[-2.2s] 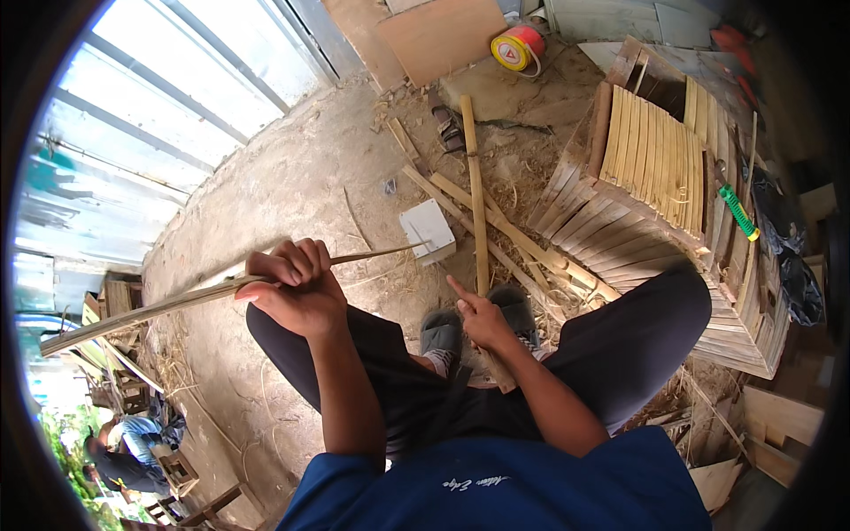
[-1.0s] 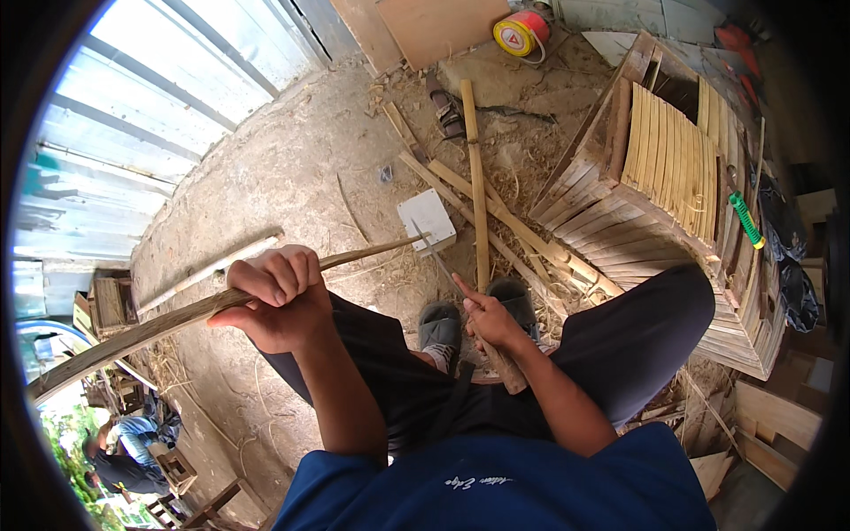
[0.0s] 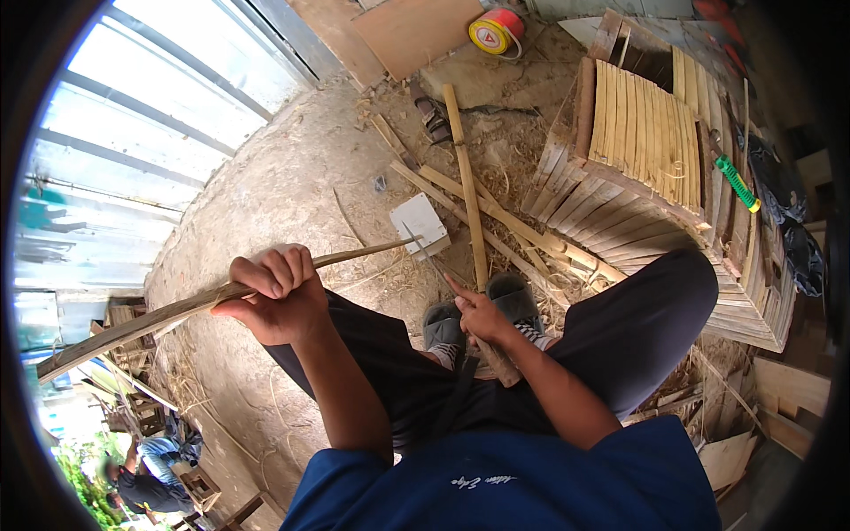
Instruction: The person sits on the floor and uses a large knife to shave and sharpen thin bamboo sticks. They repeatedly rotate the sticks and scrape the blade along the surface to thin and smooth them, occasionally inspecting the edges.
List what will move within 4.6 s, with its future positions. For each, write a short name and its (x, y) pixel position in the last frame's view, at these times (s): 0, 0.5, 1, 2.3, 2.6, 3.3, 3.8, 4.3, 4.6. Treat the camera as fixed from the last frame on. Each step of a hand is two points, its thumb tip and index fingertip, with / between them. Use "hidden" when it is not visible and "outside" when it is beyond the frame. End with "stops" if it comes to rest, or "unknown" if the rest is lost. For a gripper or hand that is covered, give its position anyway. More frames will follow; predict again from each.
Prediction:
thin bamboo strip: (231, 291) (225, 297) (205, 300) (206, 302) (205, 300) (281, 333) (286, 339) (302, 290) (413, 130)
large knife with wooden handle: (461, 295) (461, 294) (455, 284) (468, 282) (465, 265) (485, 224) (479, 240) (508, 157) outside
left hand: (203, 315)/(266, 295) (199, 320)/(256, 301) (206, 322)/(260, 295) (205, 314)/(263, 291) (188, 310)/(234, 283) (166, 404)/(181, 387) (185, 394)/(191, 380) (184, 365)/(192, 381) (231, 259)/(218, 228)
right hand: (457, 300)/(448, 276) (460, 299)/(451, 277) (456, 296)/(448, 276) (464, 296)/(468, 263) (467, 276)/(475, 250) (483, 222)/(463, 230) (459, 248)/(456, 251) (466, 167)/(471, 172) (499, 2)/(505, 25)

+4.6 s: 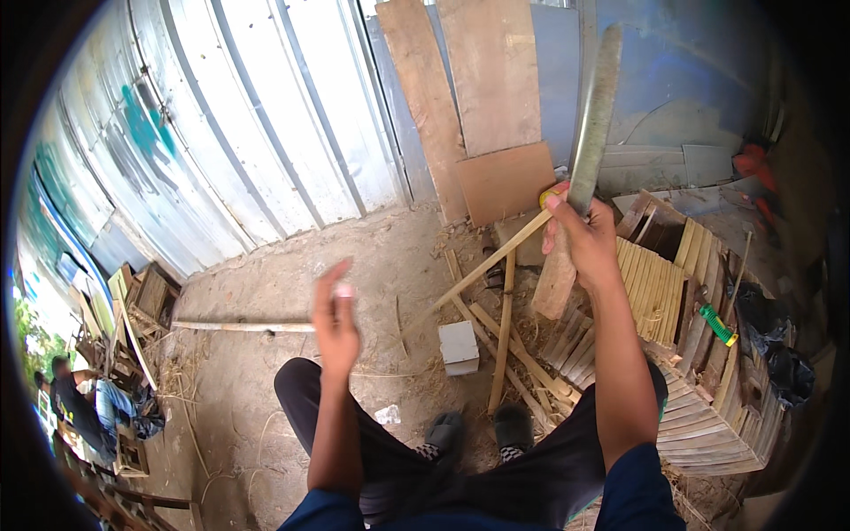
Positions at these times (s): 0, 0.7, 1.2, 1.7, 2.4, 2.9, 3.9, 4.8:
thin bamboo strip: (489, 262) (467, 298) (453, 256) (427, 274) (402, 290) (436, 338) (427, 382) (432, 375)
large knife with wooden handle: (582, 189) (553, 200) (581, 193) (597, 195) (594, 200) (564, 288) (436, 452) (457, 445)
left hand: (343, 290)/(344, 267) (493, 246)/(504, 228) (415, 199)/(415, 189) (382, 230)/(385, 213) (337, 247)/(339, 228) (382, 316)/(396, 302) (330, 382)/(373, 389) (321, 365)/(374, 382)
right hand: (549, 200)/(551, 213) (532, 208)/(520, 222) (566, 180)/(549, 194) (582, 180)/(565, 194) (581, 182)/(565, 196) (555, 294)/(539, 293) (475, 504)/(465, 467) (485, 495)/(472, 462)

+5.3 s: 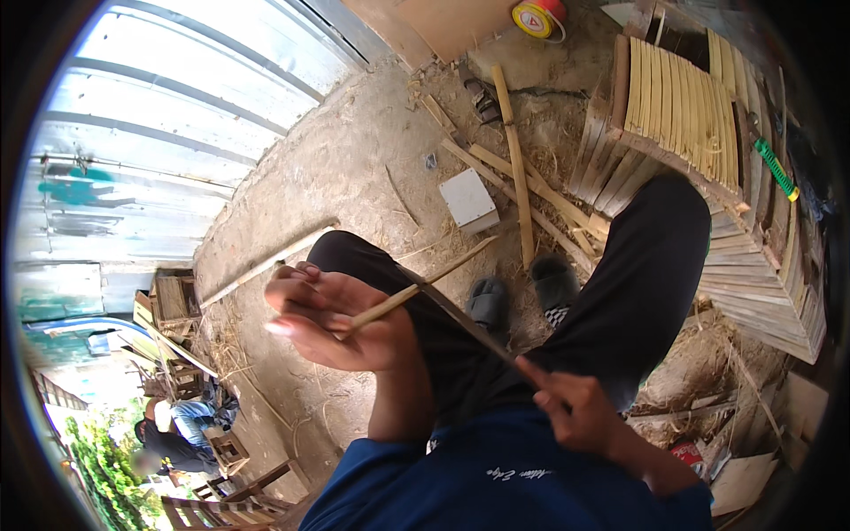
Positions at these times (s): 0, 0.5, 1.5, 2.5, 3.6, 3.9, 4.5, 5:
thin bamboo strip: (417, 288) (426, 286) (415, 279) (411, 278) (434, 273) (438, 257) (431, 244) (424, 246)
large knife with wooden handle: (494, 346) (509, 343) (495, 341) (498, 313) (504, 295) (508, 298) (449, 278) (504, 279)
left hand: (261, 334)/(328, 318) (277, 329)/(342, 306) (255, 321)/(308, 297) (256, 309)/(314, 295) (256, 306)/(310, 278) (260, 283)/(325, 278) (255, 251)/(326, 259) (254, 260)/(311, 241)
right hand: (534, 405)/(518, 365) (542, 394)/(531, 353) (525, 390)/(512, 350) (514, 340)/(507, 304) (514, 325)/(512, 297) (511, 326)/(512, 297) (492, 321)/(476, 270) (505, 306)/(501, 264)

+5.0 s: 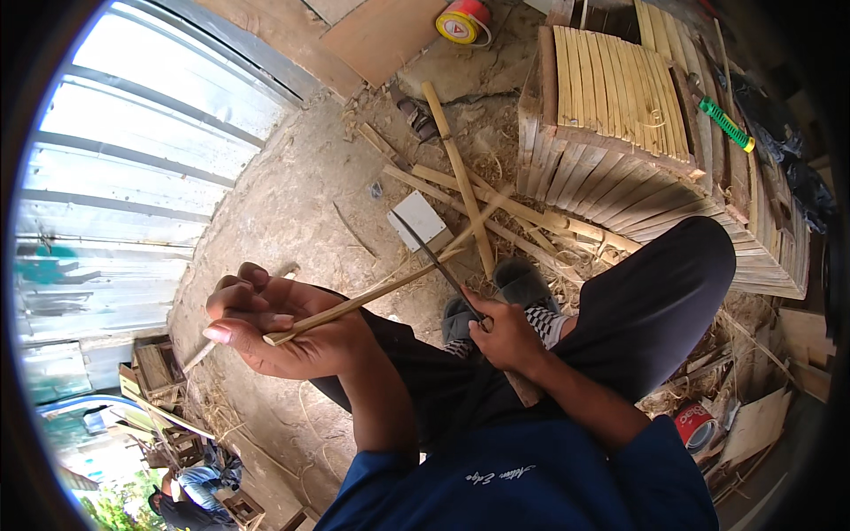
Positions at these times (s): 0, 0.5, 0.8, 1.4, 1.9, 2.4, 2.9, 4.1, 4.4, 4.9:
thin bamboo strip: (367, 296) (366, 295) (369, 302) (372, 304) (370, 307) (386, 309) (402, 318) (411, 302) (412, 298) (401, 300)
large knife with wooden handle: (465, 299) (470, 280) (456, 299) (451, 283) (457, 267) (479, 345) (473, 413) (468, 386) (465, 374) (492, 334)
left hand: (209, 342)/(258, 313) (208, 334)/(278, 324) (214, 337)/(275, 320) (211, 345)/(267, 328) (227, 373)/(283, 337) (250, 384)/(319, 342) (272, 397)/(340, 356) (257, 396)/(310, 355) (257, 389)/(306, 356) (248, 379)/(289, 346)
right hand: (471, 325)/(460, 284) (472, 302)/(466, 268) (456, 319)/(444, 281) (461, 308)/(456, 274) (463, 297)/(462, 259) (540, 415)/(519, 369) (530, 445)/(499, 407) (520, 414)/(497, 378) (517, 400)/(494, 365) (519, 371)/(500, 341)

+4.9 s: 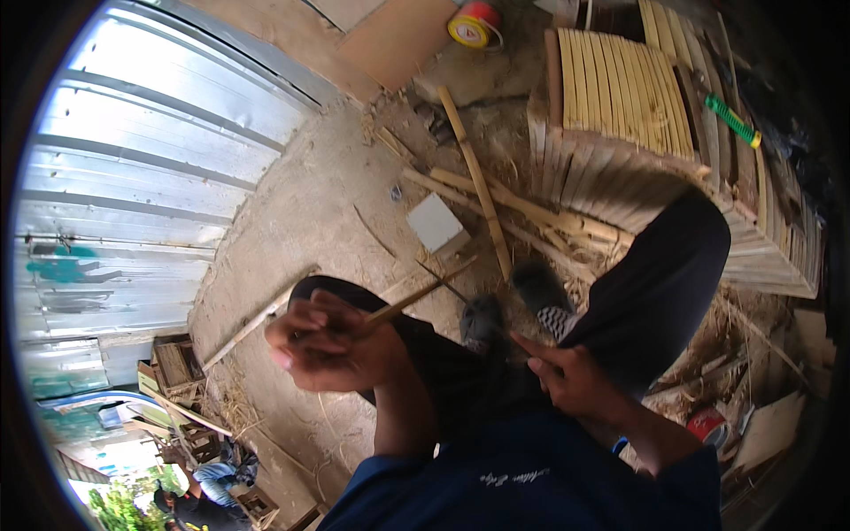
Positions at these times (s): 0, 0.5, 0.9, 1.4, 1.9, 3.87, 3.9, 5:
thin bamboo strip: (416, 295) (416, 303) (420, 301) (421, 306) (418, 299) (433, 312) (435, 315) (427, 308)
large knife with wooden handle: (505, 331) (471, 346) (463, 350) (517, 330) (521, 325) (518, 322) (518, 323) (483, 315)
left hand: (270, 366)/(310, 336) (271, 359)/(318, 334) (273, 355)/(329, 334) (268, 362)/(313, 321) (265, 365)/(333, 348) (261, 399)/(331, 383) (263, 401)/(332, 385) (295, 406)/(366, 372)
right hand: (530, 367)/(512, 337) (522, 368)/(505, 339) (516, 369)/(503, 342) (520, 344)/(512, 324) (528, 350)/(523, 326) (520, 336)/(516, 331) (519, 337)/(517, 328) (513, 350)/(494, 313)

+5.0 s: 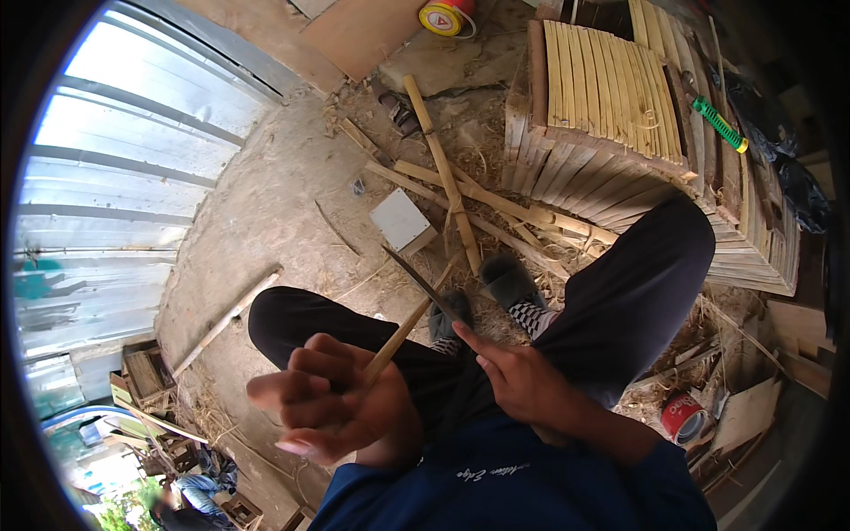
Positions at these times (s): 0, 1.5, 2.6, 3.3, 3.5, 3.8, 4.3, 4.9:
thin bamboo strip: (402, 332) (369, 372) (366, 369) (369, 369) (371, 370) (373, 373) (379, 373) (371, 364)
large knife with wooden handle: (456, 320) (468, 423) (465, 428) (465, 387) (471, 383) (483, 390) (488, 397) (480, 398)
left hand: (272, 449)/(341, 403) (234, 487)/(287, 451) (236, 486)/(284, 450) (237, 486)/(292, 449) (237, 487)/(291, 449) (244, 495)/(299, 453) (248, 492)/(300, 454) (234, 480)/(289, 443)
right hand: (489, 355)/(468, 318) (537, 454)/(498, 430) (526, 447)/(491, 424) (524, 422)/(490, 393) (516, 420)/(488, 387) (523, 436)/(510, 384) (527, 444)/(531, 415) (526, 439)/(529, 415)

